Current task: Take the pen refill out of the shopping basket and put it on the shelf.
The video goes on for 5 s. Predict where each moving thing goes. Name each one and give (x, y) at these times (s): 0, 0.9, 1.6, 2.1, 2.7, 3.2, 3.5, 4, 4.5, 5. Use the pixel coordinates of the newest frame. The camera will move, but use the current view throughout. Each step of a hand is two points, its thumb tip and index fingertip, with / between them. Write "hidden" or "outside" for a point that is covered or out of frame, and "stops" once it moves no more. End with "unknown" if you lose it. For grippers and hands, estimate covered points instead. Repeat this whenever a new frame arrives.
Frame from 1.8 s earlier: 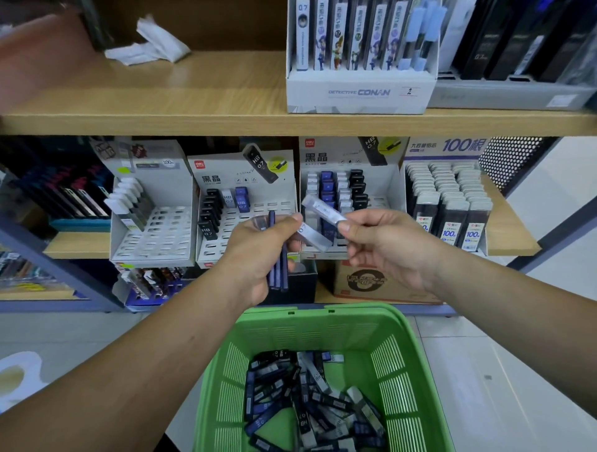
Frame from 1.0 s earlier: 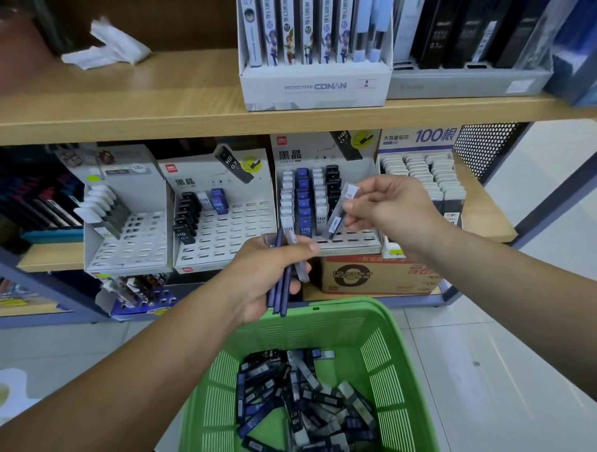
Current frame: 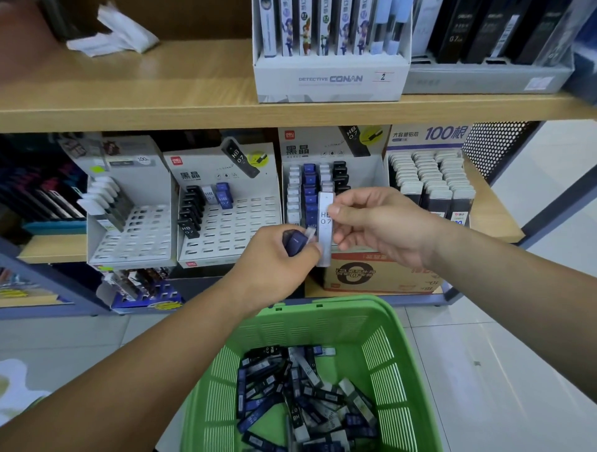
grey pencil lead case: (309, 234) hidden (220, 218) (216, 196) (208, 198) stops
bunch of blue and grey lead cases: (294, 242) (270, 275) (179, 269) (156, 263) (139, 243) (138, 235) (132, 238) (156, 241) (160, 246) (153, 247)
blue pencil lead case: hidden hidden hidden hidden hidden hidden (165, 231) (179, 220) (210, 197) (217, 200)
left hand: (318, 243)/(302, 262) (310, 244)/(303, 249) (223, 236)/(211, 244) (181, 242)/(182, 236) (144, 209)/(144, 214) (144, 199)/(142, 203) (137, 204)/(136, 204) (174, 208)/(176, 206) (170, 205)/(179, 220) (160, 202)/(168, 221)
right hand: (329, 215)/(327, 217) (333, 221)/(338, 221) (229, 208)/(226, 202) (215, 192)/(218, 189) (202, 199)/(202, 195) (160, 241)/(168, 232) (185, 241)/(181, 230) (193, 225)/(191, 222) (217, 203)/(219, 196) (227, 206)/(223, 202)

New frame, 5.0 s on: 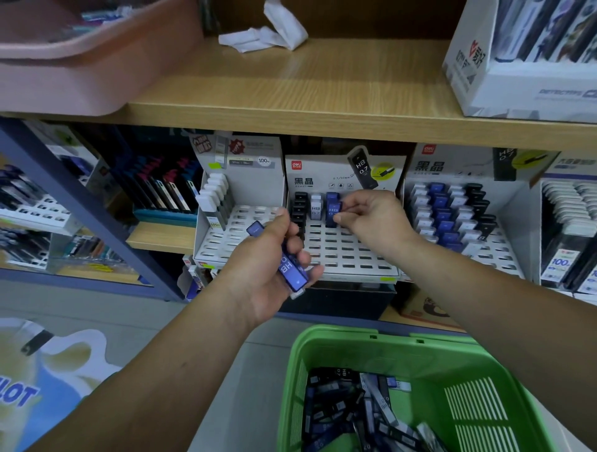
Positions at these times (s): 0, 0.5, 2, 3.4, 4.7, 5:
bunch of blue and grey lead cases: (280, 258) (300, 264) (408, 261) (457, 272) (460, 268) (443, 256)
blue pencil lead case: hidden hidden (518, 228) (503, 204) (495, 203) (497, 206)
grey pencil lead case: hidden hidden (404, 240) hidden (450, 271) (435, 258)
left hand: (290, 210)/(299, 233) (339, 252)/(336, 257) (426, 256)/(426, 267) (473, 271)/(468, 284) (470, 269)/(490, 273) (463, 265)/(464, 264)
right hand: (337, 218)/(336, 214) (338, 208)/(346, 201) (511, 237)/(534, 235) (516, 199)/(513, 190) (512, 200)/(502, 189) (511, 202)/(507, 190)

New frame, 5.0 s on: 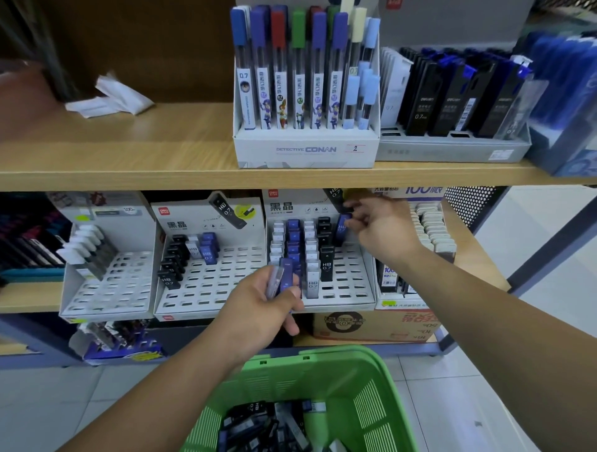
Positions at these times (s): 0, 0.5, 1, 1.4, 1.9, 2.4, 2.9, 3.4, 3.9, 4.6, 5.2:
blue pencil lead case: hidden (256, 277) (203, 291) (203, 254) (205, 263) stops
grey pencil lead case: (273, 281) (242, 271) (161, 272) (141, 301) (158, 280) (180, 276) (293, 296) (321, 264) (343, 241) (350, 230) (352, 231)
left hand: (296, 285)/(299, 283) (273, 272)/(273, 275) (186, 272)/(185, 283) (131, 276)/(153, 287) (144, 305)/(157, 293) (160, 279)/(159, 286) (282, 289)/(275, 297) (330, 259)/(326, 251) (343, 232)/(347, 222) (350, 220)/(357, 214) (266, 307)/(271, 306)
right hand: (350, 225)/(342, 215) (341, 223)/(336, 215) (204, 290)/(205, 289) (205, 261)/(207, 261) (214, 270)/(210, 271) (204, 271)/(195, 257) (310, 290)/(317, 314) (365, 274)/(367, 275) (390, 253)/(398, 231) (386, 258)/(392, 232) (311, 355)/(337, 366)

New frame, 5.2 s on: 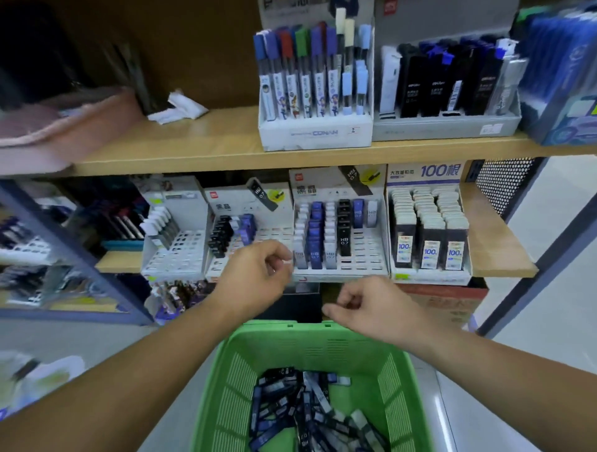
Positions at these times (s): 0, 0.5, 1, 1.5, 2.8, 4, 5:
bunch of dark and blue lead cases: hidden hidden hidden hidden (283, 417) (284, 402) (272, 381)
white-capped lead cases: hidden hidden hidden hidden (339, 420) (331, 411) (326, 384)
blue pencil lead case: hidden hidden hidden hidden hidden (341, 392) (337, 367)
left hand: (287, 267)/(290, 265) (297, 363)/(303, 356) (283, 451)/(278, 426) (289, 423)/(279, 377) (285, 432)/(276, 409) (297, 409)/(288, 401) (294, 372)/(290, 378)
right hand: (322, 306)/(345, 319) (310, 387)/(326, 387) outside/(360, 424) outside/(350, 432) (335, 437)/(337, 437) (319, 413)/(330, 403) (324, 387)/(317, 379)

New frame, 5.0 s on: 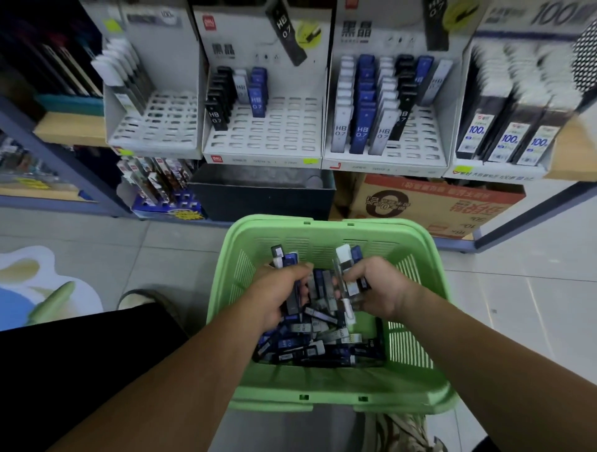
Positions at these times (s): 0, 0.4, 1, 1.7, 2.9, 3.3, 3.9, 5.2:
bunch of dark and blue lead cases: (287, 278) (288, 246) (249, 147) (256, 149) (225, 120) (181, 105) (179, 100) (194, 111)
white-capped lead cases: (346, 281) (369, 255) (307, 170) (303, 142) (317, 185) (327, 149) (283, 106) (257, 34)
blue pencil lead case: (359, 266) (363, 227) (344, 200) (316, 162) (293, 144) (262, 135) (264, 140) (248, 88)
left hand: (313, 269)/(306, 275) (321, 237)/(309, 240) (318, 143)/(294, 140) (311, 117)/(294, 149) (258, 111)/(250, 102) (222, 95)/(215, 87) (217, 89)/(208, 78) (232, 79)/(228, 95)
right hand: (345, 284)/(335, 277) (329, 254)/(345, 255) (276, 200)/(292, 171) (280, 172)/(293, 146) (250, 170)/(258, 155) (275, 139)/(294, 137) (231, 111)/(244, 110) (231, 57)/(234, 54)

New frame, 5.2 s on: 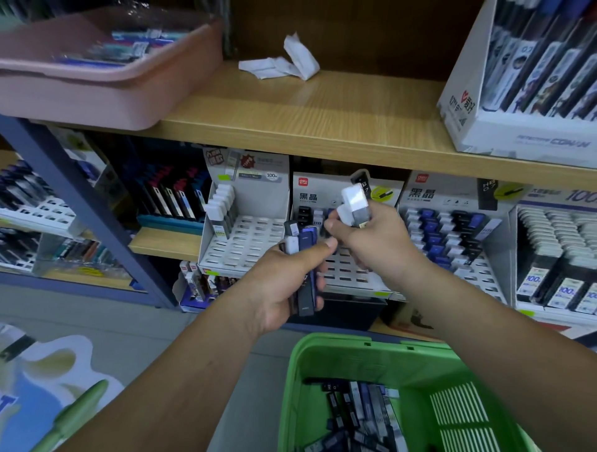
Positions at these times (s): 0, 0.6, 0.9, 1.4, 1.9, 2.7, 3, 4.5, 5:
bunch of dark and blue lead cases: (302, 266) (355, 282) (373, 273) (393, 281) (399, 280) (453, 308) (434, 304) (431, 297) (416, 305)
white-capped lead cases: (354, 207) (469, 285) (516, 301) (513, 297) (555, 323) (563, 229) (527, 220) (582, 217) (511, 212)
blue pencil lead case: (328, 229) (331, 236) (332, 239) (334, 245) stops
grey pencil lead case: hidden (403, 270) (432, 278) (449, 292) (465, 298) (518, 240) (507, 240) hidden hidden
blue pencil lead case: hidden (387, 257) (396, 247) (410, 252) (419, 252) (474, 284) (455, 283) (519, 244) (485, 243)
left hand: (338, 245)/(331, 254) (396, 278)/(385, 278) (412, 271)/(407, 266) (432, 266)/(421, 273) (441, 278)/(434, 270) (497, 306)/(481, 302) (474, 301)/(466, 297) (469, 290)/(458, 288) (450, 298)/(439, 297)
right hand: (330, 220)/(333, 219) (415, 253)/(418, 265) (464, 278)/(462, 284) (478, 313)/(481, 310) (491, 320)/(492, 315) (539, 234)/(542, 230) (531, 232)/(526, 227) (537, 229)/(555, 223) (495, 227)/(502, 213)

